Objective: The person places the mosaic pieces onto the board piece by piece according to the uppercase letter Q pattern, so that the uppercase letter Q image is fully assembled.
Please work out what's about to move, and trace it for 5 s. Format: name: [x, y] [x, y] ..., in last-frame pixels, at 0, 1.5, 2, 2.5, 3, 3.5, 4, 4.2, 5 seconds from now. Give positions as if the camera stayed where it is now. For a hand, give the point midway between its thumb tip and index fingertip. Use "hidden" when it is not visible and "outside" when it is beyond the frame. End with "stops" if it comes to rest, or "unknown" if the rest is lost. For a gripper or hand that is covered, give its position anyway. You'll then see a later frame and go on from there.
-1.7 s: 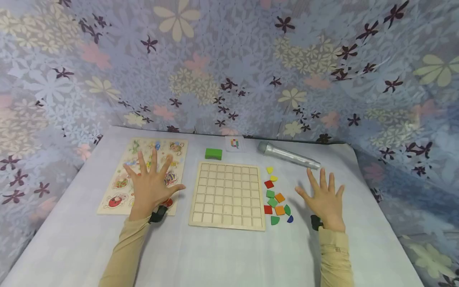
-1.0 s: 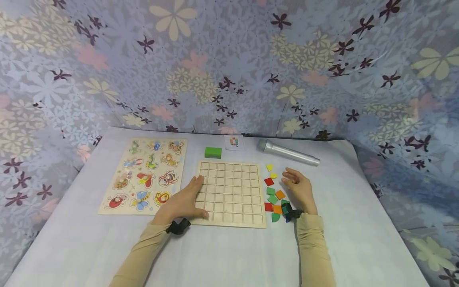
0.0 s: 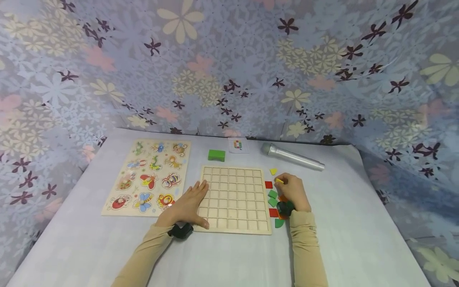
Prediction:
yellow quarter-circle tile: [279, 181] [240, 180] stops
yellow quarter-circle tile: [273, 171] [273, 171] [273, 171] [273, 171] [273, 178] [265, 181] [239, 174] [231, 176] [225, 181]
right hand: [282, 180] [248, 177] [253, 176] [279, 171] [273, 176] [270, 176] [247, 173] [238, 175] [232, 177]

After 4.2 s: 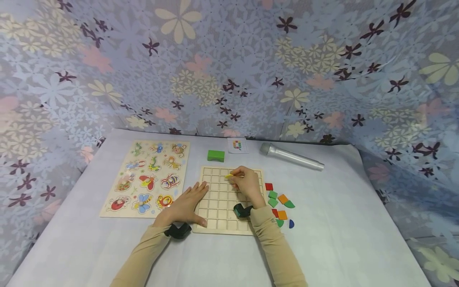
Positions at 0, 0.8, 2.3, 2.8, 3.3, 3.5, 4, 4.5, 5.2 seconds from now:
red square tile: [269, 187] [269, 187] [271, 186] [266, 176] [236, 176] [232, 179] stops
right hand: [237, 175] [231, 176] [272, 185] [272, 175] [244, 174] [240, 176] [257, 170] [291, 181] [289, 194]

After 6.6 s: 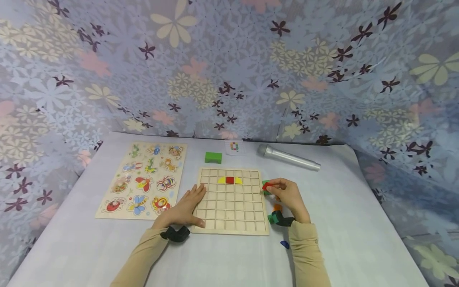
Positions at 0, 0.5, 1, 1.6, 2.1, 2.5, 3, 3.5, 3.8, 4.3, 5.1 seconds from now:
red square tile: [267, 186] [230, 202] stops
green square tile: [266, 188] [266, 188] [266, 188] [266, 188] [270, 185] [269, 188] [257, 188] [241, 188] stops
right hand: [272, 186] [238, 199] [236, 203] [273, 183] [273, 185] [272, 187] [265, 184] [249, 184] [247, 185] [247, 185] [289, 181]

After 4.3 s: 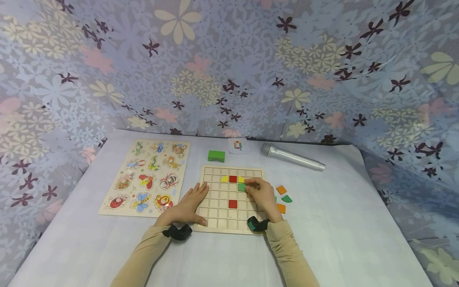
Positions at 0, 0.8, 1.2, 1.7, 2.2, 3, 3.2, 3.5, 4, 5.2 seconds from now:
green square tile: [272, 195] [272, 195] [272, 195] [272, 199] [274, 197] [247, 192] [244, 194] stops
green quarter-circle tile: [286, 199] [286, 199] [286, 199] [286, 199] [286, 199] [286, 199] [286, 199] [286, 199] hidden [260, 193]
right hand: [250, 184] [293, 181] [294, 193] [277, 195] [276, 197] [254, 188] [251, 190] [248, 191] [279, 182] [267, 191]

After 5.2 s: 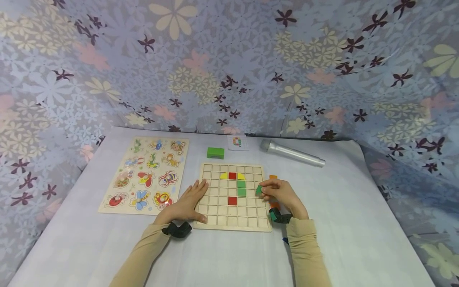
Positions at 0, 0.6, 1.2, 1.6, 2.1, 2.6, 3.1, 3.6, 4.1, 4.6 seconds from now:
green quarter-circle tile: [259, 191] [242, 201] stops
green quarter-circle tile: [274, 215] [274, 215] [274, 215] [274, 215] [274, 215] [273, 211] [271, 184] [231, 195] [223, 199] [223, 200]
blue half-circle tile: [285, 240] [285, 240] [285, 240] [285, 240] [281, 235] [279, 227] [277, 220] [275, 213] stops
right hand: [266, 187] [249, 197] [256, 191] [284, 198] [288, 230] [279, 210] [271, 185] [235, 190] [228, 197] [228, 196]

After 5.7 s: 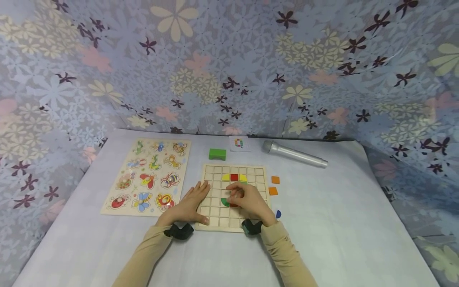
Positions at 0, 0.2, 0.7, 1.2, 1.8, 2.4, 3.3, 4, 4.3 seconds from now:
orange square tile: [275, 179] [275, 179] [275, 179] [276, 174] [231, 180] [225, 184] stops
orange square tile: [273, 191] [273, 191] [273, 191] [273, 191] [273, 191] [273, 191] [273, 191] [274, 187] [262, 185]
right hand: [235, 193] [257, 179] [285, 177] [281, 174] [240, 178] [232, 184] [286, 182] [279, 187] [276, 186]

